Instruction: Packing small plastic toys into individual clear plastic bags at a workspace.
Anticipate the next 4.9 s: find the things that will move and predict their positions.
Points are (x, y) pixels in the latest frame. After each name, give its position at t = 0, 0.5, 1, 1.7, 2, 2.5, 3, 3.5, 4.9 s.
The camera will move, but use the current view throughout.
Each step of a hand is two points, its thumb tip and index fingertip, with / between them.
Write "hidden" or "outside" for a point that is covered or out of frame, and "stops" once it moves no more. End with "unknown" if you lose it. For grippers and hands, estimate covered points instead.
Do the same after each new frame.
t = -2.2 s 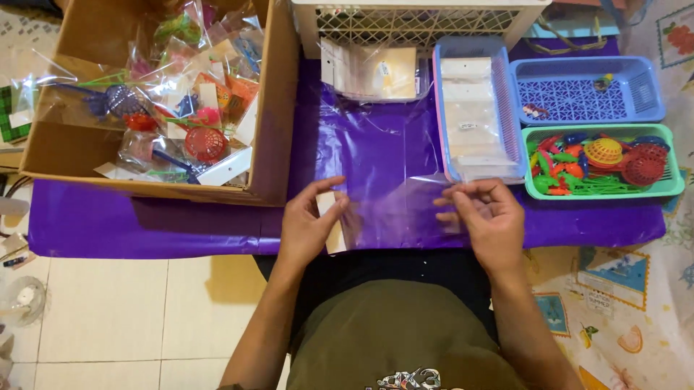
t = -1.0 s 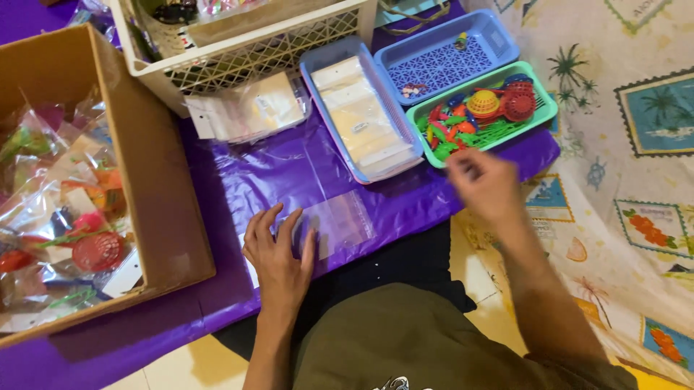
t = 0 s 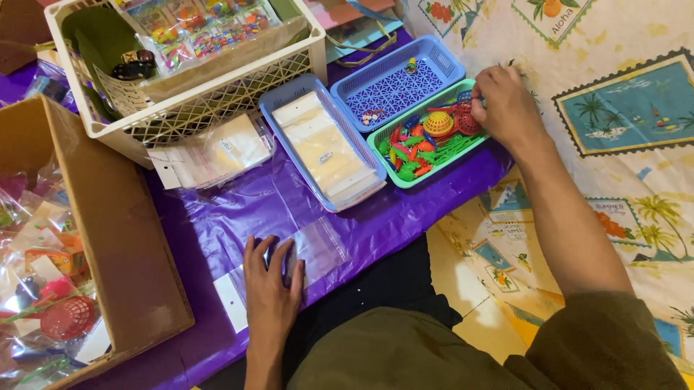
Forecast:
blue toy scoop net: (466, 97) (458, 89) (294, 254) (248, 267) (250, 267) (250, 274) (254, 275) (246, 262) (257, 262)
left hand: (298, 262)/(289, 241) (298, 262)/(289, 241) (258, 285)/(257, 262) (247, 270)/(237, 273) (249, 267)/(237, 271) (235, 268)/(235, 262) (239, 271)/(244, 264) (239, 272)/(232, 267) (246, 269)/(240, 267)
right hand: (479, 102)/(479, 96) (467, 110)/(473, 111) (303, 247)/(309, 239) (242, 256)/(242, 251) (239, 254)/(239, 251) (244, 259)/(244, 257) (247, 263)/(246, 260) (245, 254)/(236, 245) (248, 252)/(229, 244)

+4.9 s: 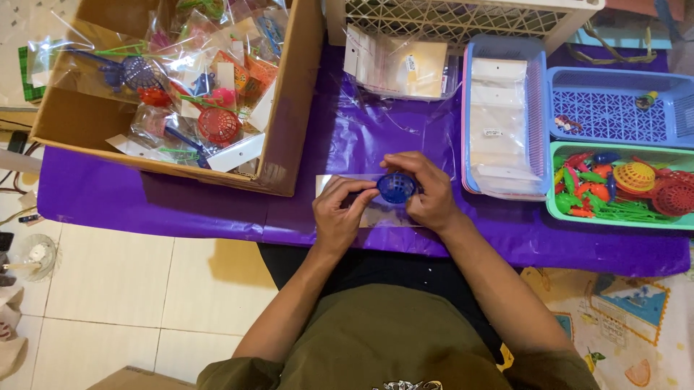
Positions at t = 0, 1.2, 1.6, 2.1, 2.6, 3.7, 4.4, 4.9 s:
blue toy scoop net: (391, 188) (386, 178) (382, 181) (383, 177) (388, 181) (389, 182) (383, 184) (375, 173)
left hand: (379, 188)/(376, 183) (374, 183)/(371, 182) (368, 182)/(369, 181) (342, 180)/(371, 181) (380, 192)/(373, 182) (376, 190)/(372, 182) (355, 186)/(365, 184) (350, 185)/(357, 179)
right hand: (395, 176)/(382, 157) (380, 187)/(376, 171) (374, 193)/(382, 163) (375, 190)/(386, 158) (381, 191)/(392, 160) (381, 191)/(393, 162) (400, 175)/(399, 160) (394, 188)/(394, 167)

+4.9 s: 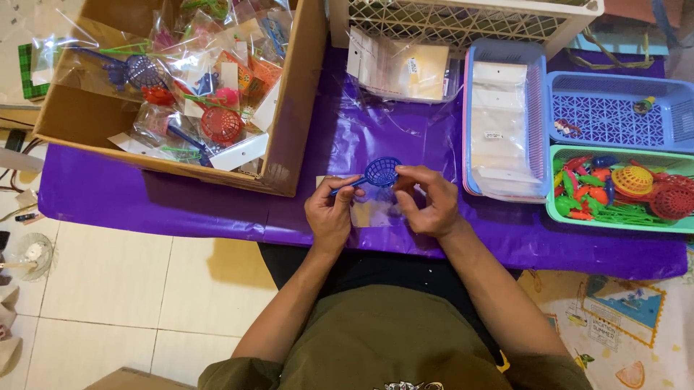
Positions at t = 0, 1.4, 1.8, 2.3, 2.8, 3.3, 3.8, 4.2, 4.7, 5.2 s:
clear plastic bag with white header: (375, 205) (375, 205) (375, 205) (375, 205) (393, 211) (381, 207) (370, 209) (370, 216) (365, 212) (368, 204)
blue toy scoop net: (377, 173) (386, 193) (389, 197) (446, 182) (530, 210) (463, 191) (446, 210) (441, 218) (454, 216) (425, 220)
left hand: (352, 184)/(359, 179) (339, 181)/(359, 213) (340, 184)/(359, 213) (353, 177)/(374, 203) (400, 200)/(388, 211) (410, 209)/(407, 196) (406, 216)/(405, 204) (404, 216)/(403, 210) (396, 214)/(394, 208) (400, 213)/(400, 205)
right hand: (396, 188)/(396, 167) (378, 217)/(390, 168) (377, 211)/(392, 180) (414, 192)/(461, 167) (495, 215)/(546, 181) (472, 204)/(487, 176) (458, 225)/(460, 211) (459, 223)/(454, 222) (475, 217)/(469, 219) (447, 220)/(443, 219)

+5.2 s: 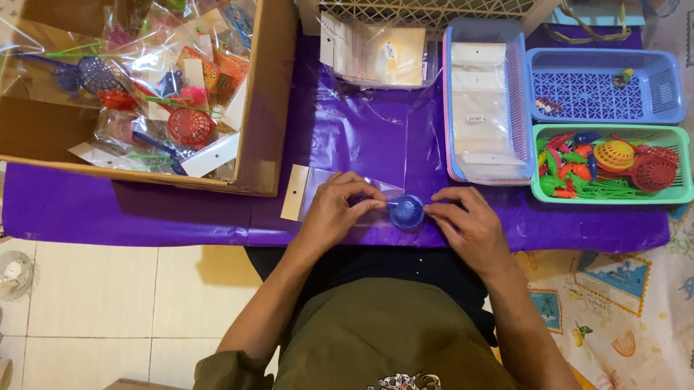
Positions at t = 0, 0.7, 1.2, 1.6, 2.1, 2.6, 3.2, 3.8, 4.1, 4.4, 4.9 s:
clear plastic bag with white header: (349, 200) (348, 193) (348, 191) (351, 194) (351, 192) (366, 206) (377, 200) (395, 196) (382, 194) (371, 204) (370, 210)
blue toy scoop net: (410, 211) (381, 204) (382, 197) (370, 194) (362, 191) (377, 206) (379, 210) (382, 212) (378, 214) (365, 224) (364, 232)
left hand: (384, 206)/(383, 198) (381, 203)/(384, 191) (380, 217)/(382, 170) (378, 223)/(344, 148) (379, 224)/(349, 152) (374, 250)/(379, 181) (383, 224)/(374, 178) (381, 229)/(378, 171) (376, 227)/(373, 167) (374, 216)/(366, 164) (366, 200)/(366, 192)
right hand: (431, 210)/(427, 209) (411, 211)/(404, 205) (408, 205)/(404, 200) (404, 205)/(399, 204) (398, 194)/(398, 176) (397, 182)/(386, 185) (405, 193)/(407, 194) (417, 190)/(412, 200) (401, 187)/(399, 200) (388, 192)/(389, 202) (398, 191)/(398, 201)

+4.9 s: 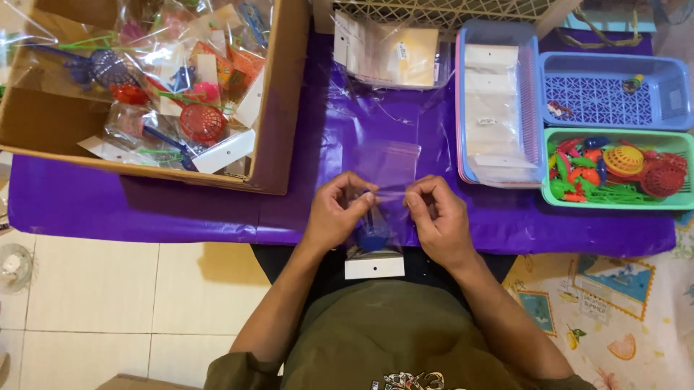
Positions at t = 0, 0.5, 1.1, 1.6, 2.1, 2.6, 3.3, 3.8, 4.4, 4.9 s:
clear plastic bag with white header: (382, 210) (381, 189) (392, 188) (410, 178) (418, 177) (424, 176) (419, 176) stops
blue toy scoop net: (374, 232) (372, 212) (385, 202) (405, 176) (399, 202) (414, 199) (405, 200) stops
thin green toy fishing rod: hidden hidden hidden hidden hidden hidden hidden (639, 182) (656, 186) (649, 183)
left hand: (376, 200)/(376, 192) (376, 178)/(374, 149) (397, 222)/(410, 195) (406, 199)/(427, 201) (416, 203)/(428, 196) (434, 201)/(440, 190) (424, 200)/(432, 188) stops
right hand: (410, 192)/(409, 201) (410, 206)/(414, 199) (430, 221)/(428, 217) (585, 168)/(578, 162) (663, 176)/(655, 171) (606, 202)/(613, 200) (639, 188)/(645, 182) (644, 182)/(649, 176) (686, 172)/(681, 177) (674, 168)/(674, 172)

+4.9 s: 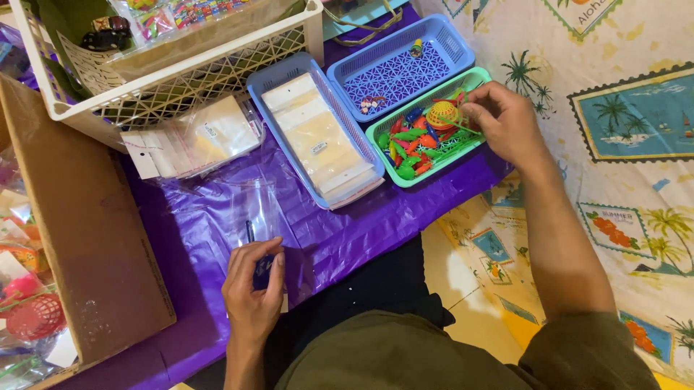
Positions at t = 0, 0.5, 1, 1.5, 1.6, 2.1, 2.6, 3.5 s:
clear plastic bag with white header: (259, 243) (258, 244) (256, 245) (255, 245) (255, 245) (254, 248) (235, 259) (235, 259)
blue toy scoop net: (260, 268) (260, 268) (257, 271) (255, 272) (255, 272) (237, 267) (219, 285) (219, 285)
thin green toy fishing rod: (458, 126) (446, 121) (448, 121) (444, 115) (444, 114) (432, 119) (246, 262) (228, 266)
left hand: (280, 255)/(279, 242) (280, 256)/(279, 243) (277, 257)/(276, 244) (275, 257)/(275, 245) (274, 257)/(275, 245) (247, 250)/(249, 243) (246, 265)/(228, 249) (199, 281)/(196, 265)
right hand: (465, 106)/(467, 108) (455, 121)/(452, 112) (460, 103)/(456, 102) (455, 107)/(454, 106) (456, 103)/(454, 104) (432, 128)/(440, 109) (266, 245)/(275, 230) (267, 241)/(264, 236)

